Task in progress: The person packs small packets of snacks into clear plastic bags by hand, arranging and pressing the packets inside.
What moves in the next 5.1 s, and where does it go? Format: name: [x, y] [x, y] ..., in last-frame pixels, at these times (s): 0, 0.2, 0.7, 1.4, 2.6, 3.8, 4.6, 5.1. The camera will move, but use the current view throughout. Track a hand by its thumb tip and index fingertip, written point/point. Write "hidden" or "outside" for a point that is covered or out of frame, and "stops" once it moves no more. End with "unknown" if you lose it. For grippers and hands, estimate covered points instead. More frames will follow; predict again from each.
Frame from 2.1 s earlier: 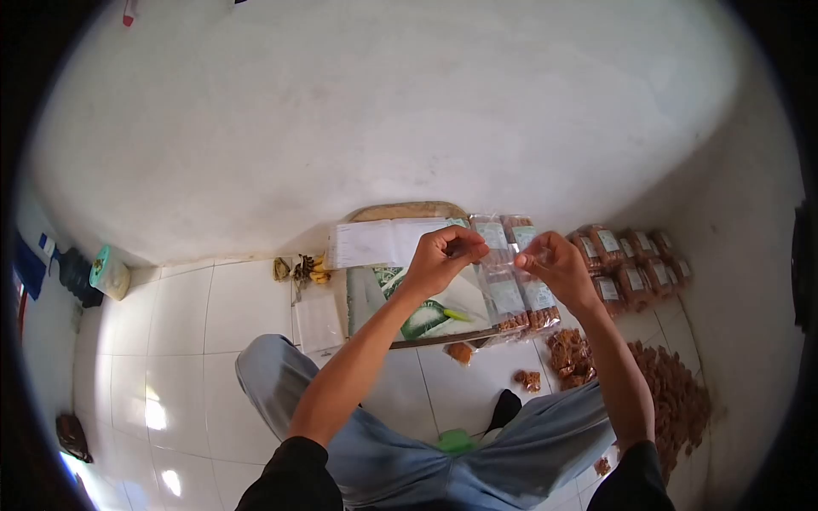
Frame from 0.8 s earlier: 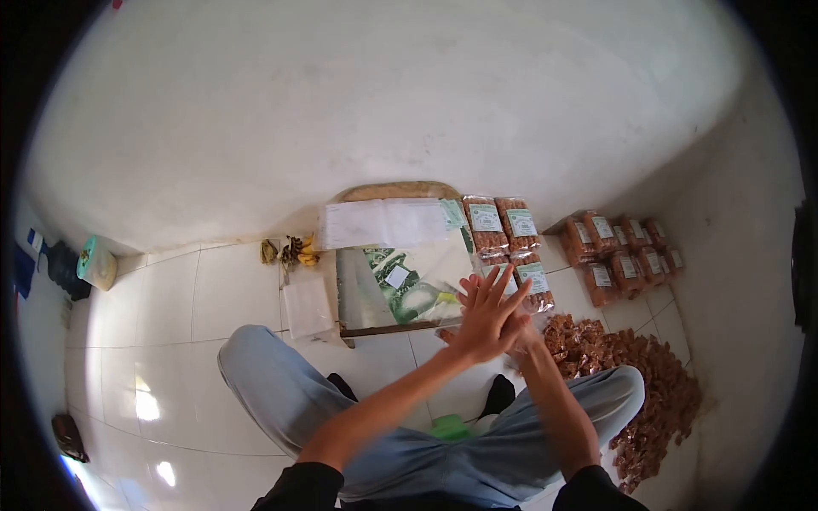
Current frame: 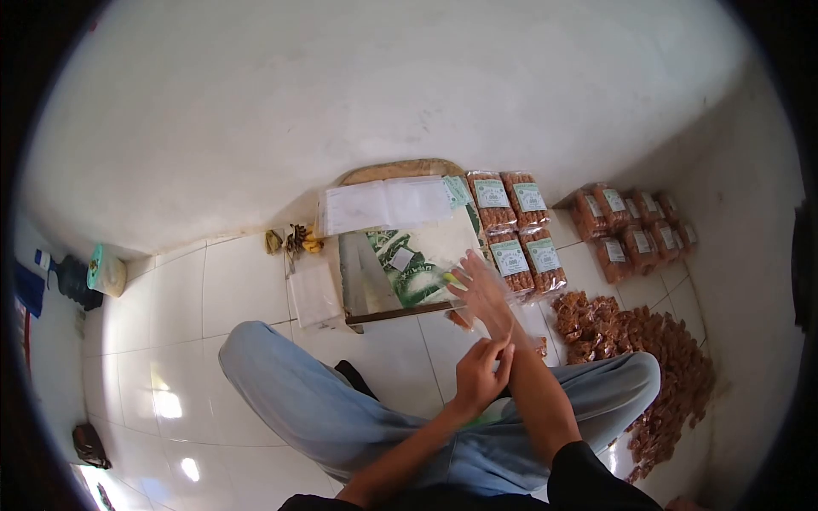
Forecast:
clear plastic bag: [476, 284] [470, 281] [459, 309] [446, 320] [399, 296] [402, 281] stops
left hand: [509, 346]/[507, 336] [492, 348]/[475, 329] [407, 269]/[415, 266] [403, 270]/[419, 268] [343, 265]/[345, 270] [349, 238]/[333, 256] [422, 301]/[422, 307] [428, 294]/[426, 316]
right hand: [473, 256]/[468, 250] [479, 253]/[461, 252] [469, 277]/[444, 265] [459, 279]/[439, 265] [483, 294]/[474, 296] [482, 285]/[471, 287] [525, 319]/[532, 317] [523, 340]/[543, 334]

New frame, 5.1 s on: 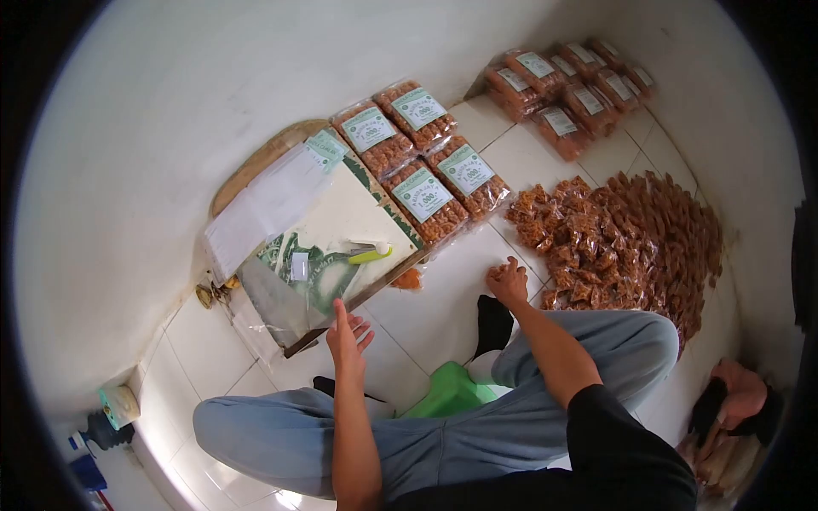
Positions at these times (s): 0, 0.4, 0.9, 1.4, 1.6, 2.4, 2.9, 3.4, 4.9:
handful of small brown snack packets: [501, 275] [500, 268] [499, 264] [502, 271] [502, 271] [498, 267] [521, 218] [503, 251] [420, 316]
left hand: [336, 301]/[353, 316] [341, 304]/[359, 319] [340, 308]/[357, 319] [343, 306]/[359, 319] [343, 306]/[358, 320] [350, 308]/[365, 322] [360, 315]/[372, 330] [371, 320]/[381, 334] [397, 311]/[420, 306]
right hand: [486, 275]/[508, 257] [490, 271]/[510, 262] [498, 261]/[507, 261] [523, 243]/[525, 238] [516, 248]/[517, 241] [496, 277]/[508, 262] [518, 214]/[534, 223] [494, 259]/[510, 247] [401, 317]/[408, 292]

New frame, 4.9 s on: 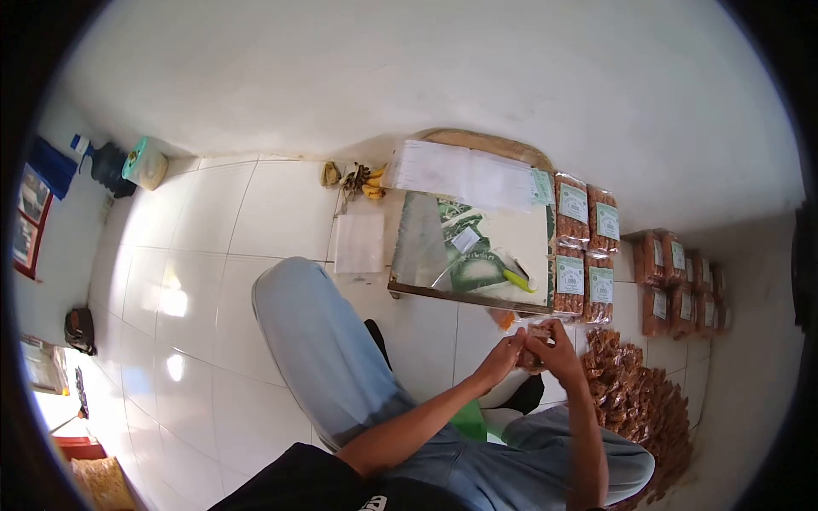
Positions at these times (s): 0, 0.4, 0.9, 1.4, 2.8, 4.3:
handful of small brown snack packets: [536, 347] [507, 332] [483, 309] [488, 307] [508, 324] [545, 334]
left hand: [524, 333]/[521, 342] [495, 305]/[519, 313] [450, 288]/[495, 288] [457, 301]/[489, 281] [480, 303]/[509, 304] [518, 327]/[502, 307]
right hand: [528, 338]/[539, 327] [501, 313]/[506, 306] [480, 335]/[521, 288] [472, 337]/[514, 289] [543, 326]/[556, 309] [530, 339]/[547, 328]

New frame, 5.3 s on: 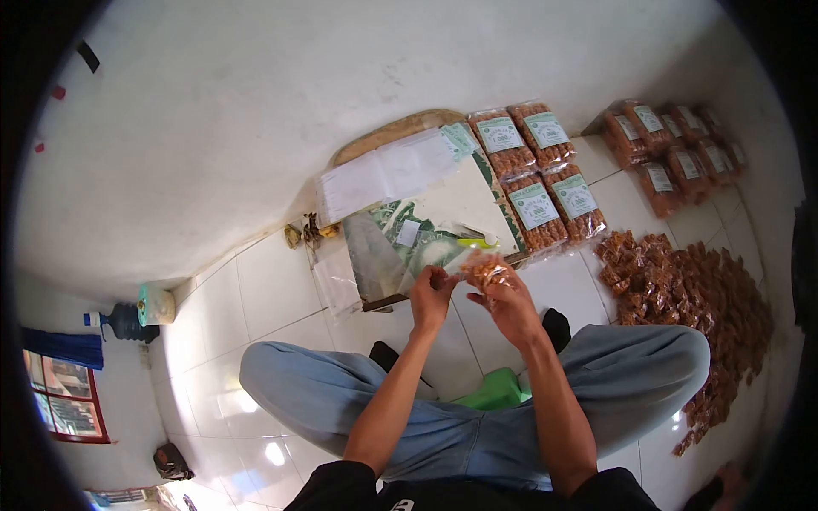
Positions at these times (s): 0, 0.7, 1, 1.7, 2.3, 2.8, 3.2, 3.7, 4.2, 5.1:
clear plastic bag: [432, 259] [435, 253] [430, 254] [436, 257] [432, 254] [435, 250] [423, 260] [425, 248] [438, 252] [415, 255]
handful of small brown snack packets: [486, 271] [475, 273] [480, 267] [477, 265] [473, 272] [472, 278] [465, 266] [475, 266] [476, 251] [465, 269]
left hand: [453, 278]/[445, 274] [437, 259]/[442, 261] [443, 266]/[441, 262] [450, 274]/[448, 270] [447, 272]/[445, 262] [453, 275]/[452, 261] [461, 287]/[460, 276] [440, 270]/[436, 265] [452, 268]/[450, 263] [440, 262]/[439, 260]
right hand: [489, 284]/[492, 253] [471, 290]/[476, 253] [472, 283]/[481, 257] [475, 279]/[475, 250] [466, 285]/[475, 257] [477, 261]/[466, 264] [481, 256]/[465, 252] [483, 268]/[474, 255] [485, 270]/[485, 240] [458, 286]/[459, 256]

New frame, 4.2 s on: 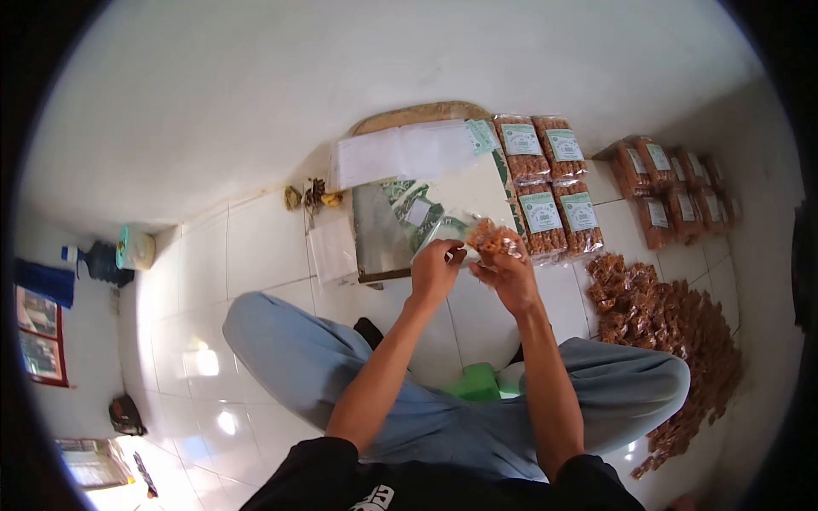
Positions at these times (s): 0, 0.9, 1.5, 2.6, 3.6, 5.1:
clear plastic bag: [445, 236] [417, 235] [421, 241] [424, 234] [412, 240] [421, 238]
handful of small brown snack packets: [491, 239] [473, 256] [466, 252] [442, 250] [424, 260] [426, 254]
left hand: [462, 252]/[459, 247] [453, 243]/[451, 241] [453, 260]/[450, 255] [450, 270]/[446, 268] [404, 252]/[413, 254] [442, 270]/[450, 277]
right hand: [497, 258]/[500, 230] [463, 271]/[468, 242] [478, 246]/[464, 238] [446, 265]/[442, 233] [422, 278]/[436, 241] [426, 273]/[439, 234]

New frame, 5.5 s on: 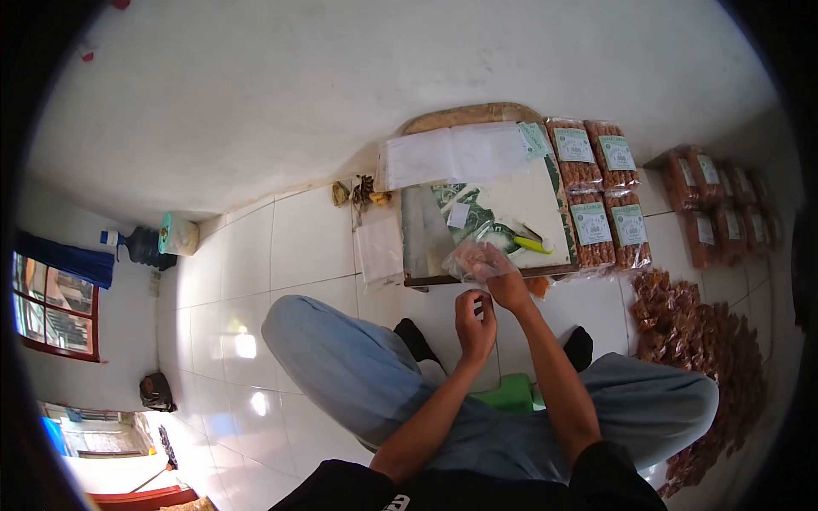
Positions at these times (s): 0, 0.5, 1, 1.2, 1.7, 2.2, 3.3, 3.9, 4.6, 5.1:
clear plastic bag: [473, 250] [464, 253] [446, 251] [447, 250] [450, 255] [472, 238] [466, 245] [465, 250] [466, 247] [459, 242]
handful of small brown snack packets: [476, 261] [469, 264] [459, 268] [457, 267] [447, 260] [465, 247] [455, 236] [451, 238] [454, 236] [446, 238]
left hand: [491, 300]/[483, 293] [505, 321]/[500, 314] [434, 256]/[426, 269] [441, 254]/[434, 265] [461, 256]/[431, 265] [487, 252]/[447, 264] [443, 266]/[450, 217] [450, 264]/[453, 219] unknown
right hand: [477, 267]/[486, 244] [487, 260]/[474, 253] [468, 285]/[476, 257] [468, 285]/[482, 257] [466, 282]/[463, 267] [468, 259]/[480, 228] [458, 261]/[450, 246] [455, 260]/[447, 239] [459, 248]/[461, 233] [460, 248]/[452, 224]

